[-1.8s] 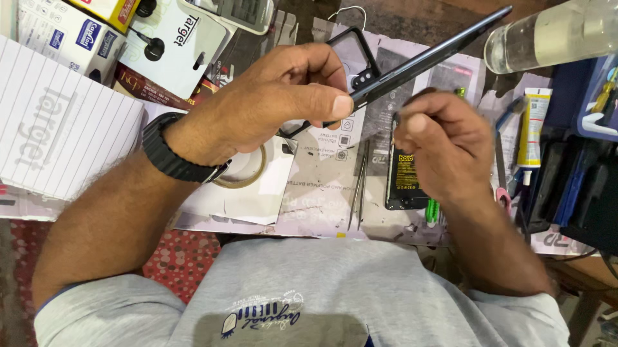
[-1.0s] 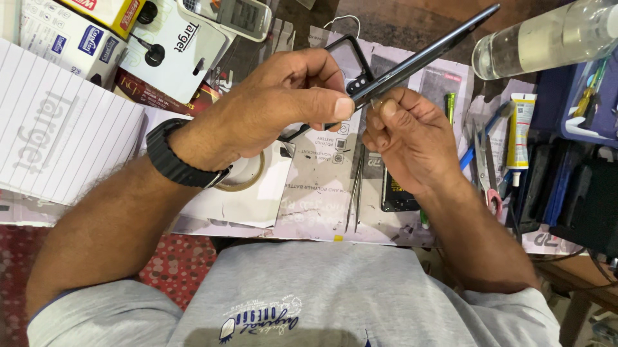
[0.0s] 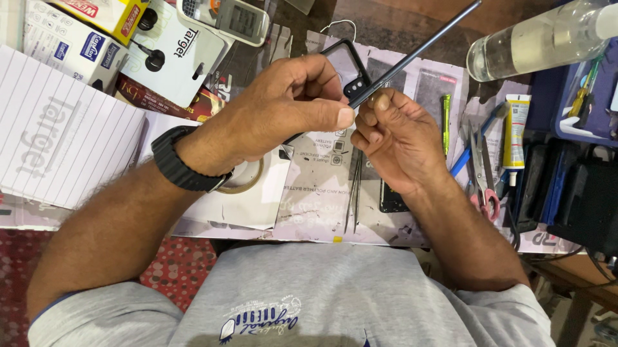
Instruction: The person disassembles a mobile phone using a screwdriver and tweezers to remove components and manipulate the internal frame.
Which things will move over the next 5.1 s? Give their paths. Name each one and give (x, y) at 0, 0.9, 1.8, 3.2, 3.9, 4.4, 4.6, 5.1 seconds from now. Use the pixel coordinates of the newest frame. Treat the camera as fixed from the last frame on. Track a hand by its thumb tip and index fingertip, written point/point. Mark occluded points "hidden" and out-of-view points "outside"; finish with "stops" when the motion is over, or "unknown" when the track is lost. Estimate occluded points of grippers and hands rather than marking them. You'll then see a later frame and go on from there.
dark phone back cover: (410, 58) (406, 61) (395, 62) (394, 62) (399, 62) (395, 64) (386, 68) (374, 73)
left hand: (346, 118)/(339, 107) (361, 128)/(342, 108) (354, 124)/(341, 104) (356, 131)/(369, 91) (357, 141)/(374, 87) (353, 140)/(376, 94) (347, 141)/(383, 65) (356, 132)/(377, 85)
right hand: (388, 100)/(378, 108) (376, 90)/(372, 96) (376, 89)/(378, 100) (382, 82)/(385, 94) (389, 78)/(385, 90) (394, 82)/(390, 93) (390, 85)/(384, 95) (380, 91)/(372, 103)

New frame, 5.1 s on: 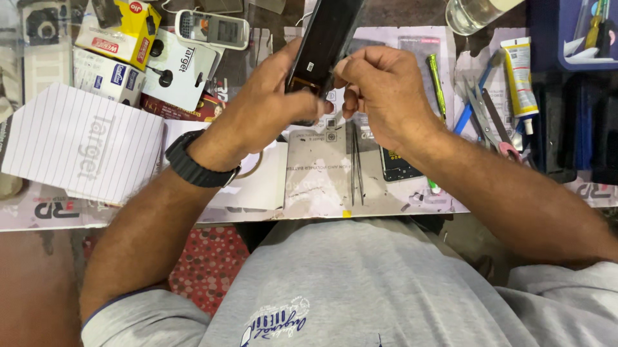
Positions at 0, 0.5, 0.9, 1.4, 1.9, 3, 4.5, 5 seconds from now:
dark phone back cover: (324, 48) (329, 48) (333, 38) (331, 54) (337, 34) (331, 39) (335, 42) (338, 41)
left hand: (320, 108)/(334, 59) (331, 65)/(340, 67) (328, 71)/(343, 66) (325, 91)/(335, 70) (335, 94)/(338, 58) (329, 93)/(321, 83) (325, 90)/(320, 80) (327, 87)/(320, 80)
right hand: (346, 66)/(341, 78) (361, 65)/(355, 73) (364, 60)/(368, 43) (352, 69)/(365, 34) (352, 64)/(372, 31) (355, 89)/(348, 92) (351, 97)/(351, 102) (345, 94)/(346, 101)

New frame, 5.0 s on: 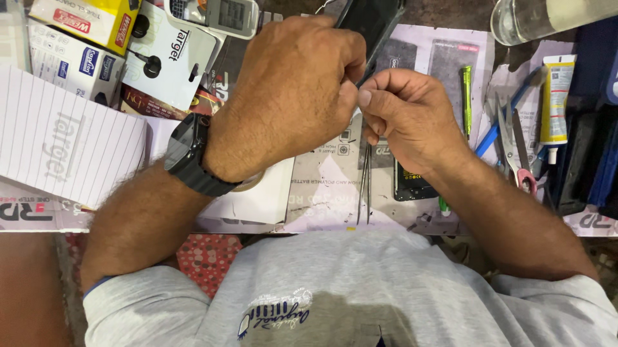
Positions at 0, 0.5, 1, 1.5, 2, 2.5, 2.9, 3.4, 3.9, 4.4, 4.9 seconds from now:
dark phone back cover: (367, 34) (365, 33) (362, 30) (361, 32) (361, 33) (361, 33) (363, 33) (369, 31) (371, 29) (373, 27) (377, 67)
left hand: (348, 86)/(341, 78) (354, 90)/(344, 77) (349, 87)/(343, 75) (357, 90)/(346, 73) (356, 92)/(345, 76) (356, 90)/(346, 76) (355, 91)/(348, 75) (361, 94)/(352, 77) (356, 88)/(350, 77) (358, 86)/(354, 74) (344, 85)/(372, 56)
right hand: (366, 92)/(366, 100) (365, 91)/(363, 101) (366, 89)/(366, 101) (365, 87)/(364, 99) (363, 88)/(363, 98) (362, 89)/(363, 98) (362, 89)/(363, 98) (358, 86)/(365, 85) (364, 85)/(363, 76) (393, 87)/(388, 74) (475, 119)/(486, 95)

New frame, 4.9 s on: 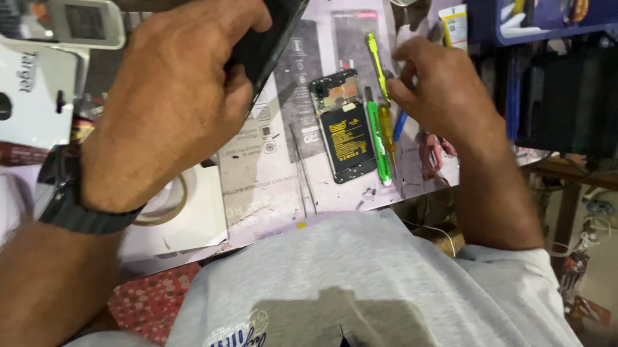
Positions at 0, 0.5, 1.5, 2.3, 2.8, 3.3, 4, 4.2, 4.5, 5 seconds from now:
dark phone back cover: (267, 40) (264, 58) (275, 70) stops
lime green precision screwdriver: (378, 67) (413, 39) (311, 112) stops
left hand: (236, 68)/(257, 28) (237, 77)/(258, 49) (246, 92)/(253, 77) (248, 92)/(255, 79) (250, 93)/(257, 78) (249, 89)/(256, 82) (250, 91)/(257, 80) (250, 89)/(262, 73) (255, 94)/(261, 76) (252, 95)/(260, 78)
right hand: (393, 82)/(398, 55) (402, 54)/(400, 46) (303, 114)/(316, 109) (303, 113)/(315, 106) (305, 112)/(317, 107) stops

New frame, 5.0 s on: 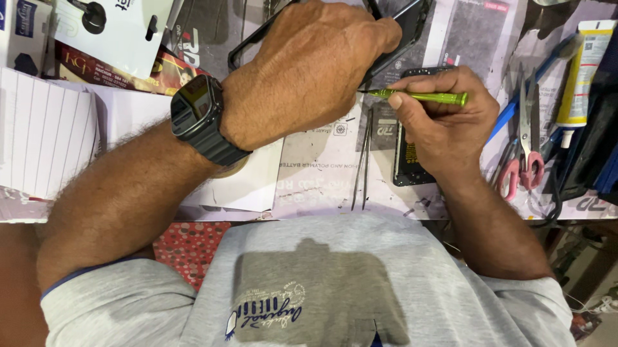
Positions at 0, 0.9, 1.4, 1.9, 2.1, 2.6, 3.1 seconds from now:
dark phone back cover: (401, 43) (391, 72) (438, 91) (446, 74) (448, 69) (449, 64) (458, 39)
lime green precision screwdriver: (418, 96) (579, 93) (505, 155) (546, 118) (545, 123) (538, 122) (525, 193)
left hand: (359, 65)/(376, 48) (355, 70)/(405, 29) (405, 90)/(454, 59) (425, 60)/(446, 65) (423, 58)/(444, 59) (420, 49)/(444, 44) (420, 10)/outside
right hand: (398, 97)/(417, 96) (481, 106)/(513, 84) (486, 103)/(510, 94) (574, 81)/(591, 52) (566, 81)/(583, 55) (542, 79)/(566, 64) (512, 157)/(545, 145)

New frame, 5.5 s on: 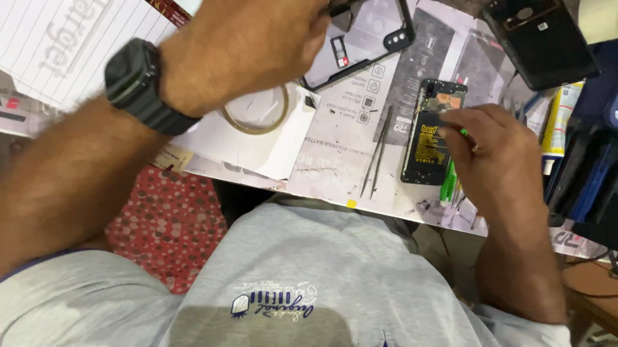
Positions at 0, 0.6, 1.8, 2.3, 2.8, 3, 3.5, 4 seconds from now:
metal tweezers: (377, 154) (377, 154) (474, 89) (464, 140) (441, 133) (464, 140) (477, 144) (495, 130)
tiny dark phone button: hidden hidden (389, 106) (389, 106) (392, 107) (403, 105) (427, 84) (424, 76)
left hand: (322, 26)/(336, 7) (306, 0)/outside unknown
right hand: (444, 127)/(450, 118) (371, 150)/(382, 120) (467, 95)/(491, 76) (445, 127)/(454, 116) (429, 124)/(443, 119) (449, 126)/(466, 124) (461, 123)/(492, 128) (475, 114)/(509, 113)

